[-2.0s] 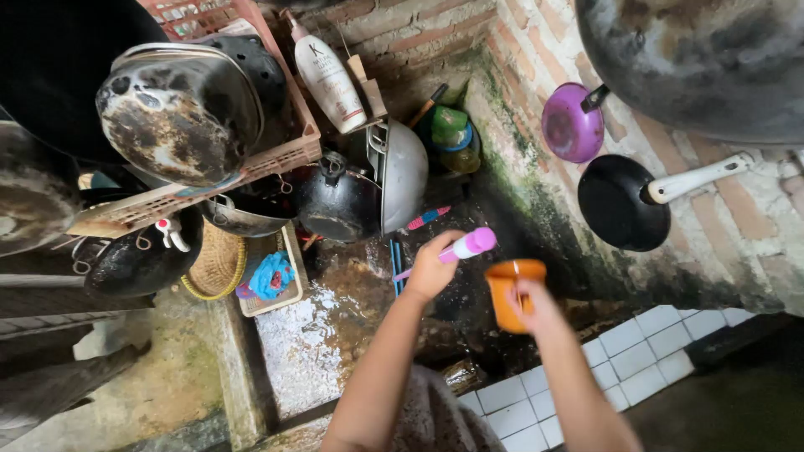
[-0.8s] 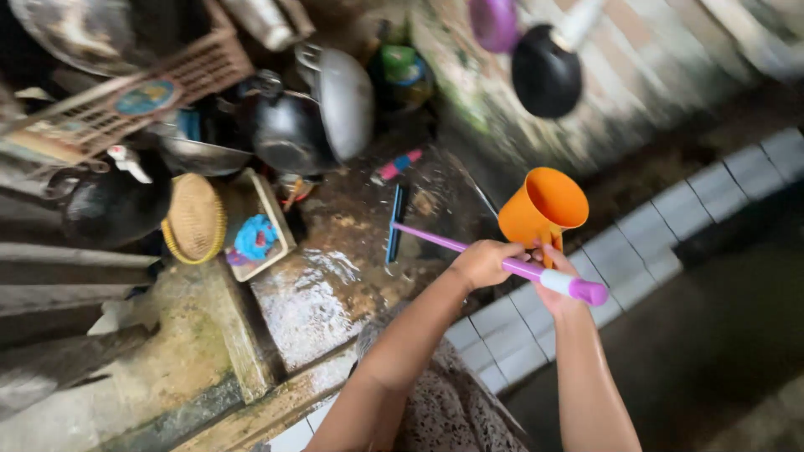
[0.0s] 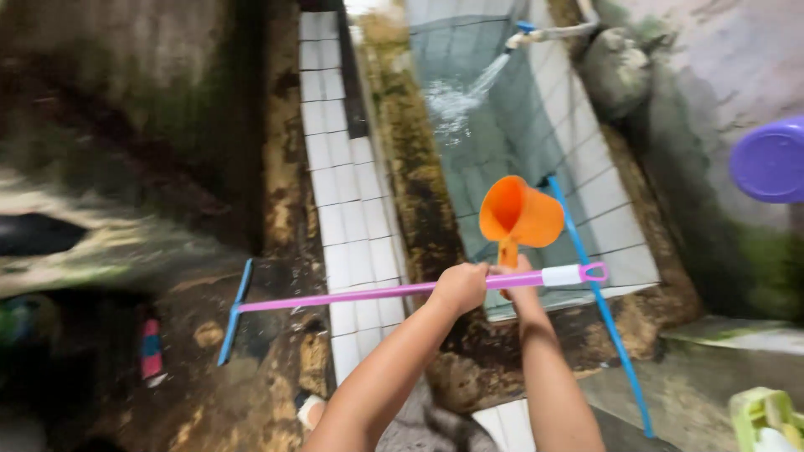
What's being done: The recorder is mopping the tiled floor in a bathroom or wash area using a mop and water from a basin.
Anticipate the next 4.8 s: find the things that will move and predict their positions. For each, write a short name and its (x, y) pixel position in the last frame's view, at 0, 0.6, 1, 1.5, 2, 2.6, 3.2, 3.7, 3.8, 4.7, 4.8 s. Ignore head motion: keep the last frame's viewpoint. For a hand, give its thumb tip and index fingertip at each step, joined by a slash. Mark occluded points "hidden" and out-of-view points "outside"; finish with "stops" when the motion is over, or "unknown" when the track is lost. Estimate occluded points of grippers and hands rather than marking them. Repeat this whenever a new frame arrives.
orange plastic water dipper: (520, 216) (483, 218) (496, 207) (277, 370) outside outside (134, 443) outside (131, 435) (424, 334) (424, 334)
floor squeegee with pink handle and blue head: (415, 289) (415, 288) (363, 318) outside outside outside outside outside outside (367, 381) (354, 379)
left hand: (479, 280)/(478, 276) (476, 278)/(476, 275) (424, 302)/(425, 292) (284, 441)/(280, 432) outside outside outside outside outside (419, 368)/(421, 357) (410, 369)/(412, 357)
right hand: (490, 265)/(500, 259) (487, 256)/(486, 259) (535, 260)/(537, 270) (364, 373)/(368, 372) outside outside outside/(190, 440) outside outside/(203, 436) (456, 321)/(457, 316) (452, 325)/(447, 340)

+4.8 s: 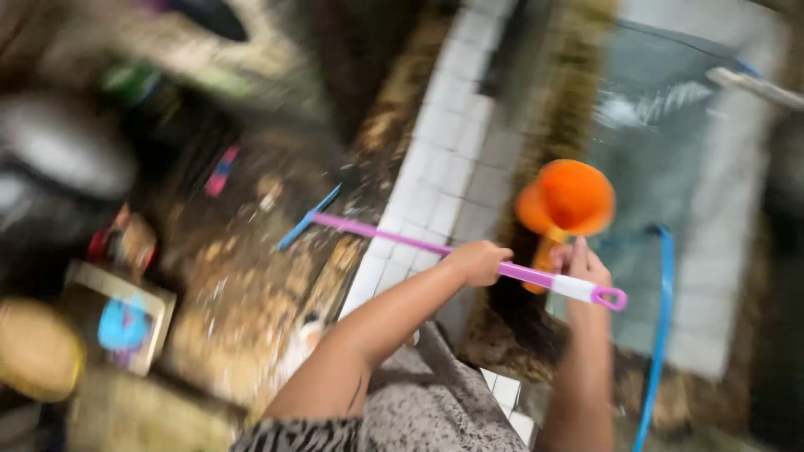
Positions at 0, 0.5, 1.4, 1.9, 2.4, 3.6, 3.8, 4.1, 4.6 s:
floor squeegee with pink handle and blue head: (446, 251) (304, 265) (363, 253) (295, 275) (380, 292) (370, 291) (294, 306) (227, 303) (390, 269)
left hand: (502, 268)/(506, 261) (364, 285)/(368, 281) (411, 286)/(407, 284) (345, 296)/(345, 295) (419, 321)/(419, 320) (421, 316)/(416, 314) (342, 315)/(342, 314) (277, 312)/(276, 306) (431, 302)/(426, 300)
right hand: (581, 241)/(556, 257) (385, 298)/(368, 306) (480, 321)/(468, 317) (367, 319)/(364, 321) (481, 361)/(473, 363) (482, 351)/(475, 340) (370, 339)/(365, 332) (297, 326)/(294, 327) (528, 341)/(520, 347)

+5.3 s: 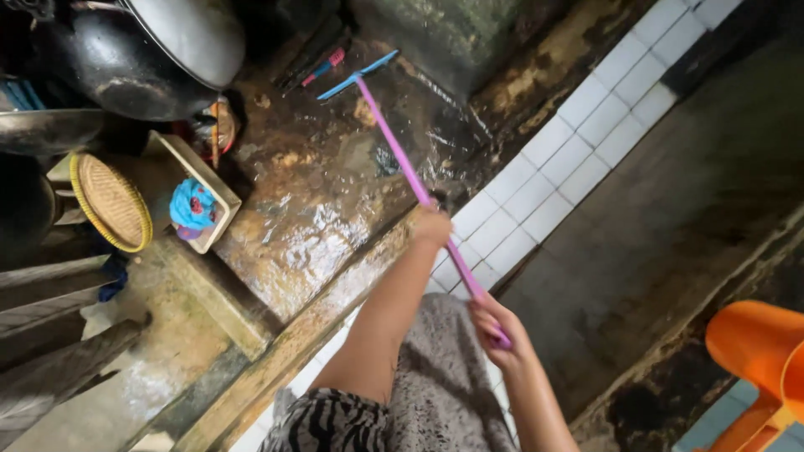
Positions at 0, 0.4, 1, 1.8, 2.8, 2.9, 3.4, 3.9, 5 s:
floor squeegee with pink handle and blue head: (423, 198) (508, 291) (496, 290) (473, 217) (461, 156) (452, 151) (532, 222) (499, 217) (526, 252)
left hand: (444, 234)/(443, 231) (534, 341)/(530, 339) (507, 319)/(504, 315) (491, 249)/(491, 248) (474, 194)/(474, 194) (469, 183)/(465, 186) (549, 257)/(546, 259) (507, 252)/(504, 254) (542, 290)/(538, 288)
right hand: (482, 297)/(481, 294) (590, 448)/(577, 445) (562, 420)/(557, 423) (544, 317)/(531, 296) (522, 231)/(514, 233) (507, 220)/(502, 227) (610, 325)/(593, 304) (555, 317)/(555, 314) (600, 362)/(596, 364)

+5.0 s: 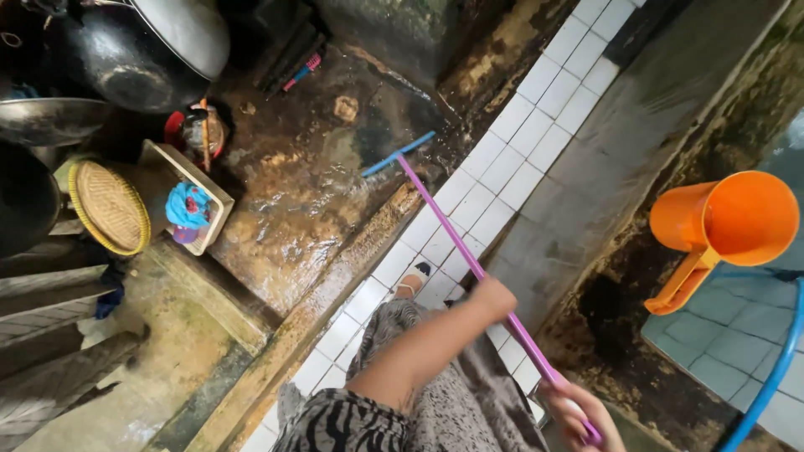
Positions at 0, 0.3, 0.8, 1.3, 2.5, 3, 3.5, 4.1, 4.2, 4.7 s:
orange plastic water dipper: (722, 226) (722, 226) (722, 226) (722, 226) (722, 226) (722, 226) outside outside (798, 334) outside
floor squeegee with pink handle and blue head: (479, 272) (476, 258) (458, 220) (463, 259) (344, 78) (413, 124) stops
left hand: (504, 307)/(500, 306) (500, 290)/(496, 289) (488, 255)/(494, 247) (480, 298)/(483, 288) (293, 101)/(261, 87) (509, 207)/(515, 195) (660, 324)/(664, 320) (680, 326)/(694, 315) (682, 317)/(690, 309) (698, 344)/(695, 345)
right hand: (560, 381)/(557, 384) (556, 365)/(538, 343) (527, 310)/(524, 319) (538, 344)/(532, 356) (393, 209)/(383, 201) (527, 215)/(529, 206) (683, 334)/(668, 344) (659, 337)/(664, 339) (637, 322)/(643, 320) (754, 364)/(746, 368)

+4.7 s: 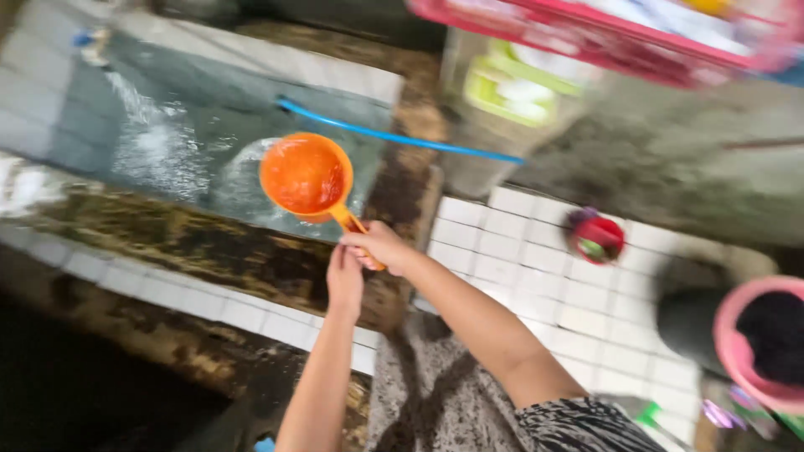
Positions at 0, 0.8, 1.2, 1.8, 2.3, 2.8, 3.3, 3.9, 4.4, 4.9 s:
orange plastic water dipper: (308, 177) outside outside outside (793, 239) (693, 225) (497, 189) (331, 140) (336, 174) (523, 204)
left hand: (350, 248)/(353, 240) (693, 326)/(697, 329) outside (785, 302)/(787, 303) (703, 277)/(707, 278) (610, 289)/(610, 284) (476, 240)/(469, 229) (398, 226)/(374, 219) (400, 234)/(375, 226) (440, 258)/(418, 237)
right hand: (344, 240)/(351, 241) (750, 360)/(741, 362) outside (785, 290)/(783, 299) (713, 270)/(734, 273) (636, 283)/(656, 273) (485, 258)/(503, 237) (370, 173)/(371, 163) (380, 187)/(387, 188) (591, 245)/(588, 253)

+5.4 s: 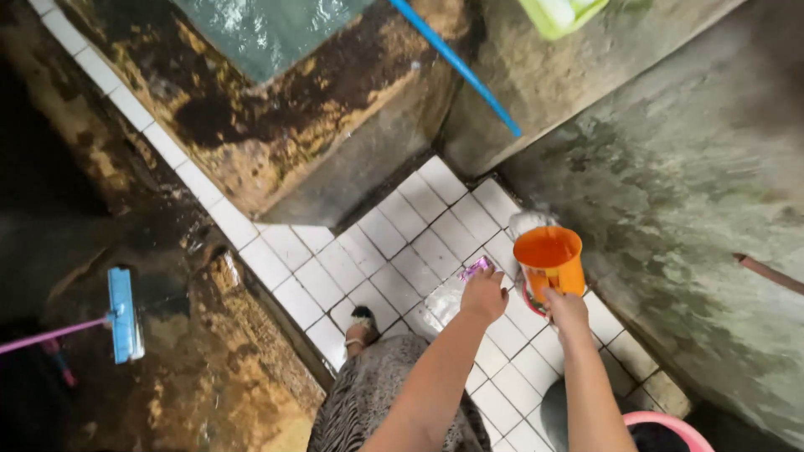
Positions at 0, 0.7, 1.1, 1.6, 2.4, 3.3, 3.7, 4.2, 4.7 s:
orange plastic water dipper: (549, 261) (552, 267) (598, 290) (580, 278) (443, 211) (348, 96) (312, 73) (307, 286) outside
left hand: (503, 290)/(500, 271) (489, 336)/(480, 323) (503, 357)/(494, 342) (486, 363)/(478, 350) (371, 304)/(366, 282) (300, 200)/(296, 186) (282, 211)/(273, 200) outside outside
right hand: (545, 288)/(546, 296) (560, 308)/(559, 310) (577, 323)/(598, 316) (554, 337)/(572, 329) (412, 327)/(441, 301) (379, 132)/(382, 107) (360, 101)/(373, 101) (414, 302)/(423, 304) outside

